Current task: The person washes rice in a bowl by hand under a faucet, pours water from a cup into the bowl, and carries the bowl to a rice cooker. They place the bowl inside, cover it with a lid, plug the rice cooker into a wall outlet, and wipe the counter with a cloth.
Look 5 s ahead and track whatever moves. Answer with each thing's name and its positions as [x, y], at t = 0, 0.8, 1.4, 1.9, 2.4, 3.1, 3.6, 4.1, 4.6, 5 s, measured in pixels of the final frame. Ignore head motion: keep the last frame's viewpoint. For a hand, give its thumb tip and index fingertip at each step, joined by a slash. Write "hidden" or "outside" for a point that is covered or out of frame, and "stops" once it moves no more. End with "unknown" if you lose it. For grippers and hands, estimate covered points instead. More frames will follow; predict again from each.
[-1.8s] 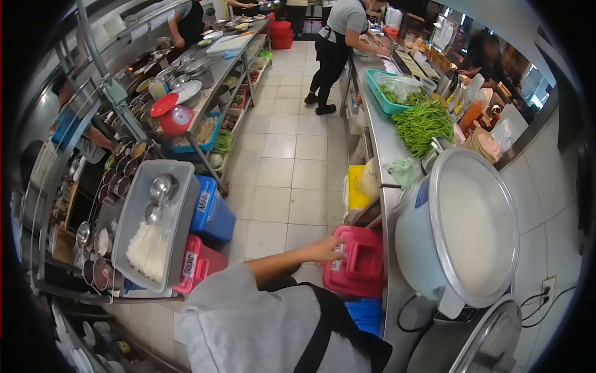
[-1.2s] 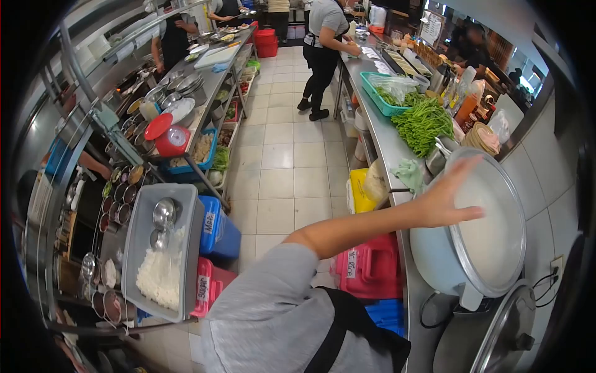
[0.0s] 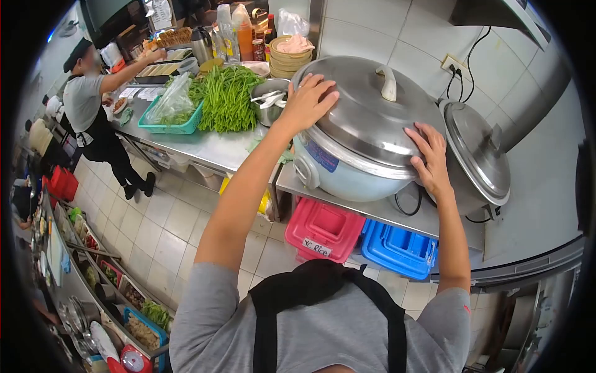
black power plug and cord: [458, 72] [458, 72] [458, 72] [458, 72] [458, 72] [458, 72] [459, 72] [457, 72] [466, 105] [459, 103]
left hand: [335, 96]/[331, 84] [334, 161]/[299, 133] [370, 183]/[348, 159] [403, 195]/[392, 177] [433, 175]/[426, 154] [443, 189]/[435, 169] [353, 172]/[344, 160] [352, 173]/[340, 158] [350, 236]/[339, 227] [352, 238]/[341, 232]
right hand: [410, 162]/[413, 131] [441, 131]/[446, 115] [499, 128]/[501, 129] [500, 205]/[500, 208] [496, 217]/[499, 217] [516, 207]/[520, 205] [468, 87]/[470, 89] [463, 82]/[462, 84] [469, 98]/[469, 99] [463, 99]/[463, 96]

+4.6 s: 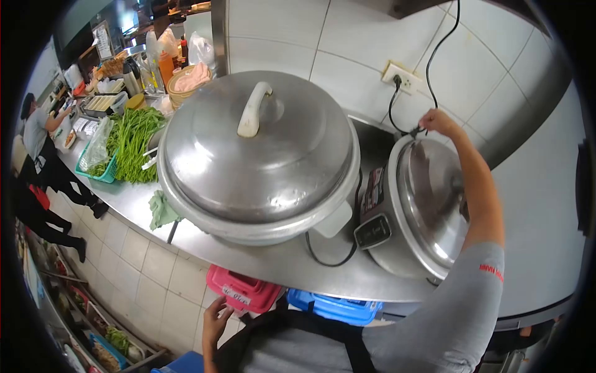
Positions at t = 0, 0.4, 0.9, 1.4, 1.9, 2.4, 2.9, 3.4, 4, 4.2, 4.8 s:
black power plug and cord: [350, 179] [350, 179] [350, 179] [350, 179] [350, 179] [350, 179] [348, 180] [368, 278] [407, 291] [406, 301] [384, 340]
left hand: [233, 310]/[225, 297] [239, 310]/[231, 301] [238, 301]/[230, 291] [234, 304]/[226, 294] [237, 308]/[230, 300] [226, 307]/[223, 301] [207, 319]/[204, 312] [231, 302]/[229, 291] [247, 310]/[246, 296] [246, 310]/[244, 297] [357, 339]/[375, 335]
right hand: [421, 122]/[421, 123] [413, 122]/[412, 118] [414, 126]/[412, 123] [414, 128]/[412, 125] [410, 123]/[406, 123] [353, 243]/[354, 242] [340, 198]/[346, 203] [366, 282]/[371, 281] [372, 289]/[372, 286] [372, 290]/[372, 287] [359, 301]/[359, 296]

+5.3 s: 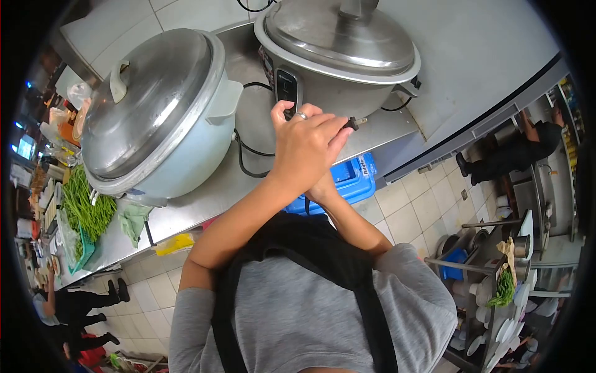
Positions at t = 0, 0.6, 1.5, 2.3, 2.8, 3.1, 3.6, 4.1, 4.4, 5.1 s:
light blue rice cooker: [170, 138] [170, 138] [170, 138] [170, 138] [170, 138] [170, 138] [170, 139] [182, 126] [184, 113] [180, 109]
black power plug and cord: [352, 123] [320, 108] [281, 7] outside outside outside stops
left hand: [348, 134]/[343, 121] [311, 110]/[315, 109] [234, 128]/[247, 111] [192, 298]/[191, 292] [178, 284]/[177, 279] [150, 226]/[125, 221] [145, 196]/[118, 183] [155, 177]/[121, 172] [146, 174]/[119, 162] [150, 179]/[153, 174]
right hand: [293, 155]/[291, 144] [291, 156]/[287, 154] [275, 31]/[273, 33] outside outside outside [229, 87]/[231, 105] [243, 68]/[245, 79] [244, 73]/[246, 87] [250, 126]/[250, 131]

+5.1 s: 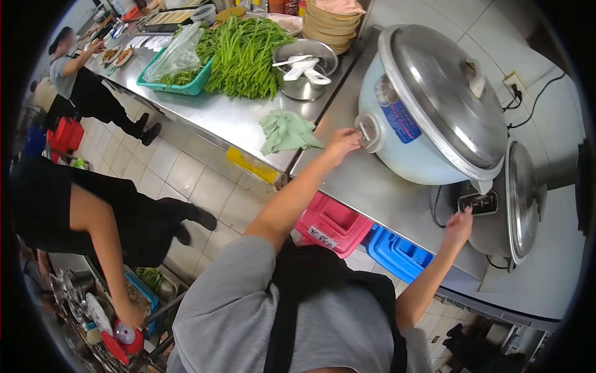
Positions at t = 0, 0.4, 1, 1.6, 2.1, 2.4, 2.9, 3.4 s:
light green cloth: [289, 131] [293, 132] [358, 194] [238, 112] [189, 132] [278, 117] [272, 115] [272, 115]
left hand: [360, 134]/[361, 132] [298, 129]/[297, 122] [303, 183]/[329, 188] [192, 214]/[198, 215] [177, 230]/[173, 229] [201, 252]/[201, 248] [167, 212]/[169, 212] [137, 190]/[139, 191]
right hand: [468, 212]/[462, 211] [375, 246]/[370, 247] [375, 184]/[356, 169] [217, 129]/[223, 123] [184, 130]/[189, 127] [260, 117]/[267, 114] [289, 99]/[278, 101] [283, 108]/[286, 111]

